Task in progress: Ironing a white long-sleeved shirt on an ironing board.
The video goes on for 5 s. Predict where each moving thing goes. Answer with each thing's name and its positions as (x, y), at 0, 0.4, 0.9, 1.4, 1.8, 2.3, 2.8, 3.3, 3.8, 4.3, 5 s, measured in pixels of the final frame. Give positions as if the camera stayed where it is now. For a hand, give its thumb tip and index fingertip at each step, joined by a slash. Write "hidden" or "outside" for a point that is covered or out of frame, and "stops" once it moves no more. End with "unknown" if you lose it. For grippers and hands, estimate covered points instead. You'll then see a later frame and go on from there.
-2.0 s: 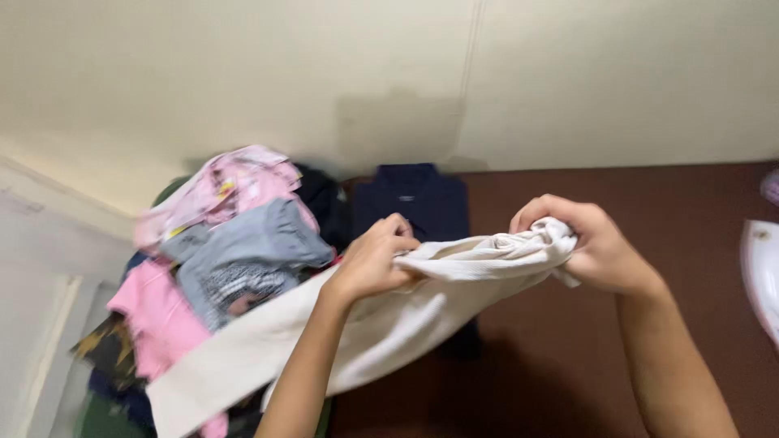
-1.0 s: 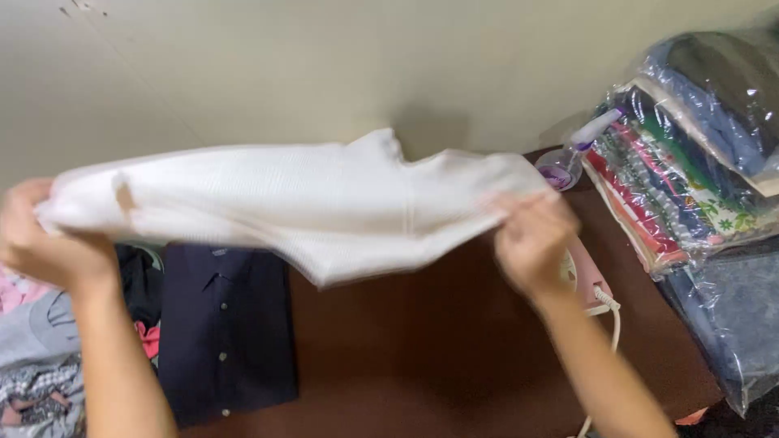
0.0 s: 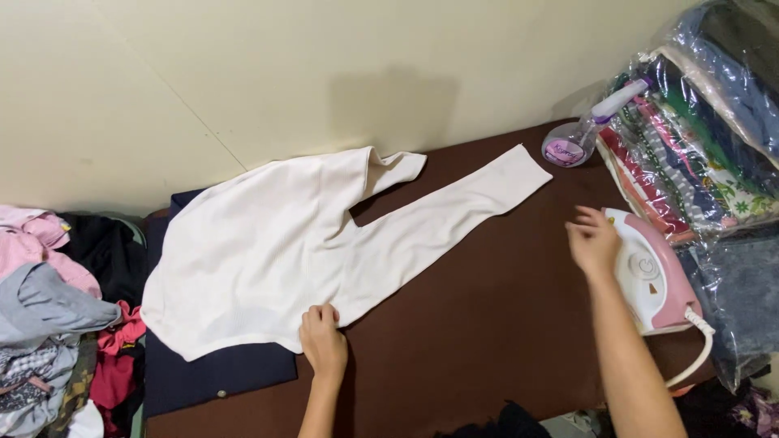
white long-sleeved shirt: (304, 241) (310, 251) (318, 262) (315, 261) (306, 258) (306, 258) (306, 258) (306, 258) (306, 258) (306, 258) (312, 254)
clear spray bottle with purple nozzle: (587, 131) (587, 131) (587, 131) (587, 131) (587, 131) (586, 166) (472, 363) (551, 350) (616, 339) (624, 235) (603, 140)
left hand: (327, 327)/(333, 317) (318, 337)/(326, 338) (368, 297)/(363, 278) (402, 280)/(370, 258) (430, 305)/(403, 268) (410, 302)/(376, 276) (340, 339)/(312, 326) (393, 302)/(366, 284) (398, 301)/(369, 282) (395, 301)/(367, 282) (342, 347)/(337, 317)
right hand: (571, 226)/(579, 209) (543, 192)/(578, 170) (548, 198)/(562, 179) (544, 189)/(553, 189) (541, 188)/(593, 171) (621, 128)/(624, 118) (430, 344)/(429, 342) (527, 314)/(522, 306) (614, 292)/(612, 283) (637, 192)/(652, 183) (558, 223)/(575, 207)

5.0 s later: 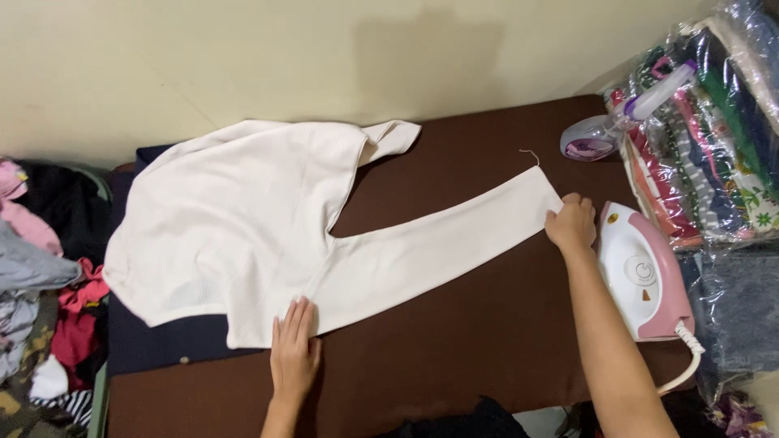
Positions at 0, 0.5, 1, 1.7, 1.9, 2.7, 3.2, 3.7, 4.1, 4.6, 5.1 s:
pink and white iron: (640, 271) (640, 271) (631, 280) (464, 285) (459, 271) (449, 288) (412, 284) (388, 284) (391, 287) (398, 294) (483, 282)
left hand: (310, 334)/(306, 303) (272, 354)/(294, 317) (391, 298)/(368, 269) (395, 295)/(360, 265) (393, 294)/(360, 265) (383, 299)/(351, 273) (381, 319)/(324, 293) (380, 319)/(321, 294) (380, 319)/(321, 295) (380, 320)/(323, 295) (403, 281)/(381, 253)
right hand: (550, 214)/(569, 197) (566, 234)/(582, 218) (632, 245)/(662, 255) (448, 272)/(473, 261) (443, 254)/(475, 251) (426, 284)/(454, 270) (390, 272)/(424, 261) (368, 268)/(404, 260) (366, 288)/(400, 269) (381, 270)/(413, 269) (469, 252)/(495, 254)

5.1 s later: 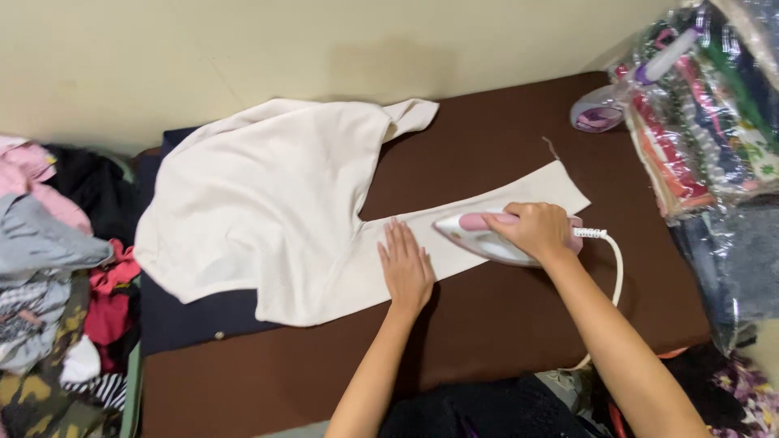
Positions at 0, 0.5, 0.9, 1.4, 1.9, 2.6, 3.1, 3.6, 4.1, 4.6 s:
pink and white iron: (506, 236) (544, 230) (560, 226) (557, 207) (557, 193) (544, 209) (524, 213) (510, 224) (479, 234) (423, 242)
left hand: (422, 249)/(400, 224) (449, 256)/(422, 222) (449, 256)/(421, 222) (449, 255)/(420, 221) (449, 257)/(422, 223) (448, 257)/(421, 223) (449, 257)/(420, 222) (431, 266)/(399, 238) (391, 284)/(353, 262) (383, 283)/(345, 264)
right hand: (486, 217)/(509, 219) (534, 205)/(548, 210) (566, 190)/(578, 210) (538, 186)/(563, 185) (542, 165)/(572, 169) (531, 181)/(549, 188) (502, 202)/(519, 203) (489, 211)/(504, 212) (453, 211)/(474, 216) (394, 222)/(416, 221)

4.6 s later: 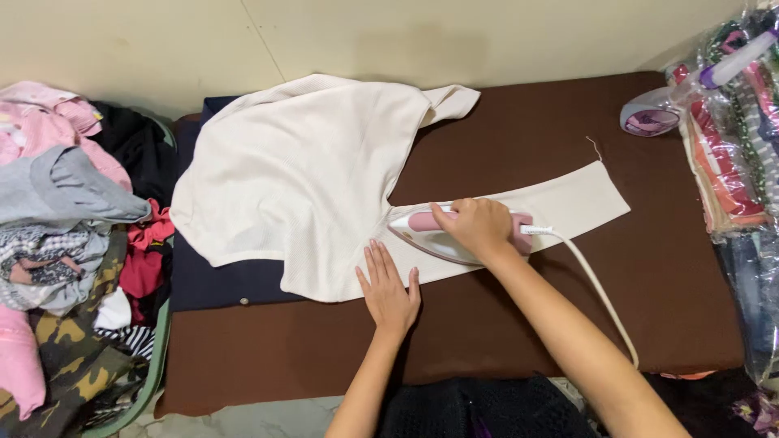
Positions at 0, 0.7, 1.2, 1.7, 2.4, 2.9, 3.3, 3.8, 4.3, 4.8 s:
pink and white iron: (460, 231) (427, 248) (417, 261) (412, 253) (416, 263) (421, 251) (440, 243) (450, 249) (446, 234) (445, 247)
left hand: (413, 268)/(377, 244) (336, 283)/(320, 265) (318, 285)/(317, 267) (315, 291)/(318, 268) (315, 290)/(318, 269) (316, 292)/(319, 270) (358, 282)/(347, 258) (394, 281)/(361, 256) stops
right hand: (433, 207)/(454, 209) (396, 234)/(420, 237) (378, 264)/(410, 265) (371, 252)/(401, 252) (374, 267)/(404, 267) (385, 240)/(411, 246) (412, 223)/(437, 233) (417, 234)/(441, 234) (419, 214)/(443, 224) (415, 226)/(438, 232)

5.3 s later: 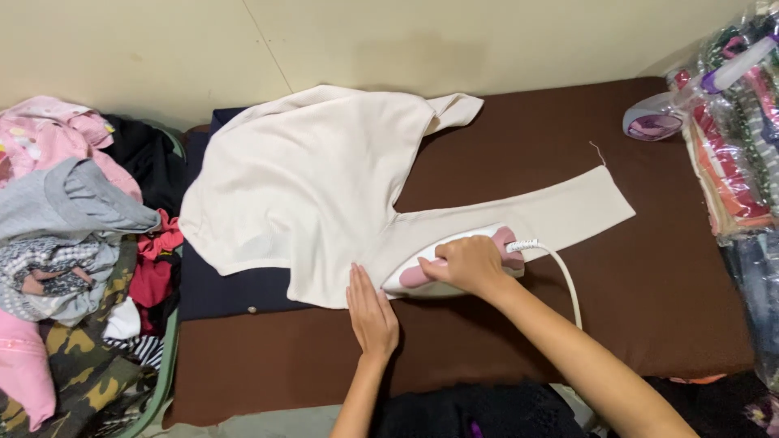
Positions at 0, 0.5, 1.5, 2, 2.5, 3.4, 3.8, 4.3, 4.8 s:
pink and white iron: (454, 264) (525, 237) (537, 230) (528, 242) (521, 233) (475, 244) (456, 246) (440, 254) (421, 270)
left hand: (380, 289)/(359, 265) (434, 253)/(419, 227) (456, 257)/(420, 228) (441, 258)/(419, 229) (432, 257)/(419, 230) (405, 285)/(368, 260) (404, 286)/(367, 261) (355, 293)/(340, 273) (335, 297)/(316, 276)
right hand: (421, 261)/(442, 260) (502, 222)/(520, 229) (520, 211)/(534, 220) (505, 226)/(522, 232) (503, 213)/(521, 225) (440, 255)/(465, 237) (422, 243)/(453, 228) (403, 266)/(436, 249) (385, 308)/(419, 281)

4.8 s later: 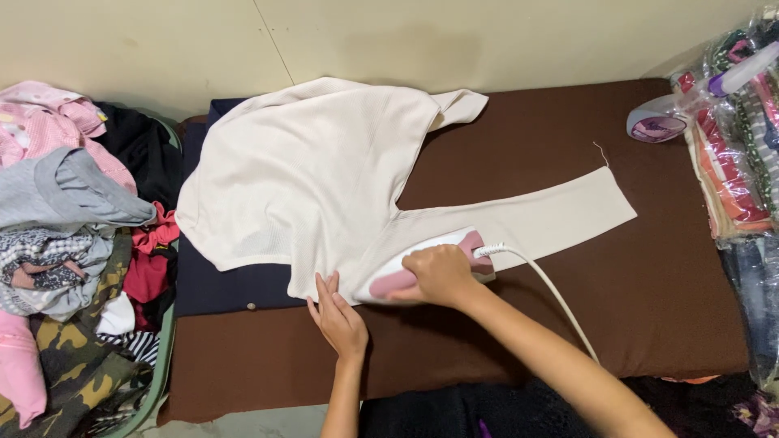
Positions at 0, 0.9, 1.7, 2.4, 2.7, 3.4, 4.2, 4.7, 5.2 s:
white long-sleeved shirt: (348, 193) (348, 193) (348, 193) (347, 205) (358, 194) (520, 136) (495, 188) (539, 173) (557, 181)
pink and white iron: (426, 268) (559, 245) (627, 236) (703, 262) stops
left hand: (336, 294)/(317, 272) (428, 269)/(404, 242) (441, 266)/(415, 237) (354, 303)/(356, 288) (344, 276)/(344, 262) (632, 229)/(683, 199) (382, 263)/(363, 263) (357, 265)/(345, 277) (364, 277)/(342, 269)
right hand: (389, 306)/(422, 279) (532, 239)/(560, 231) (621, 201)/(650, 217) (610, 243)/(627, 214) (560, 251)/(544, 213) (457, 276)/(439, 273) (554, 139)/(577, 125) (595, 229)/(635, 222) (609, 245)/(646, 230)

